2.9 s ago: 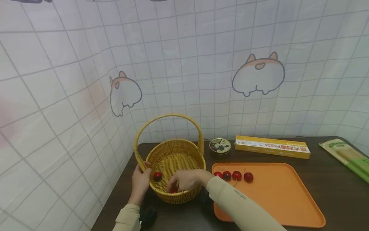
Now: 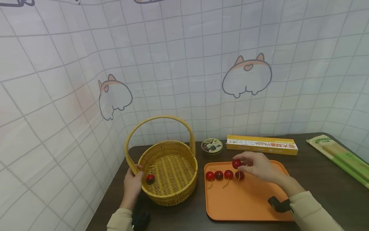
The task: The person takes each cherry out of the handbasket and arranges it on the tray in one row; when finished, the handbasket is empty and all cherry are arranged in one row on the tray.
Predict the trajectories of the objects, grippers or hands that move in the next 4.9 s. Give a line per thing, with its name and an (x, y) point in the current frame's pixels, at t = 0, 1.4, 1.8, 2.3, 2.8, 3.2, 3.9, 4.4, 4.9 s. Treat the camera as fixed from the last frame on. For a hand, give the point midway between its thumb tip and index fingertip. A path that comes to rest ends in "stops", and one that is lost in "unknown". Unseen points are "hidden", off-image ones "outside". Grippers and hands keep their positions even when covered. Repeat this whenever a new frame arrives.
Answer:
red cherry: (236, 164) (254, 172) (251, 173) stops
right hand: (233, 162) (250, 169) (248, 171) (246, 173) (245, 172) (245, 165) (205, 166) (172, 173) (154, 174)

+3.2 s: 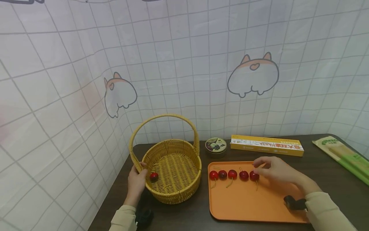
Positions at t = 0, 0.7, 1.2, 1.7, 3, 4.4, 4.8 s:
red cherry: (154, 176) (154, 176) (154, 176) (154, 176) (159, 188) (164, 180) (177, 171)
right hand: (249, 165) (209, 165) (176, 171) (157, 172) (157, 187) (163, 179) (176, 171)

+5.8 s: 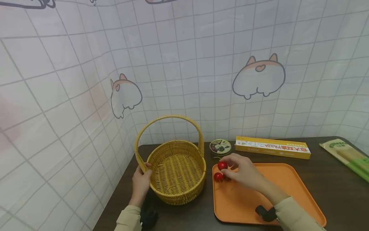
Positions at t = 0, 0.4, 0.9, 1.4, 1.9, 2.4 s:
red cherry: (223, 166) (246, 160) (265, 161) (275, 167) (273, 177) (270, 178)
right hand: (219, 165) (241, 160) (259, 160) (268, 166) (268, 174) (265, 175)

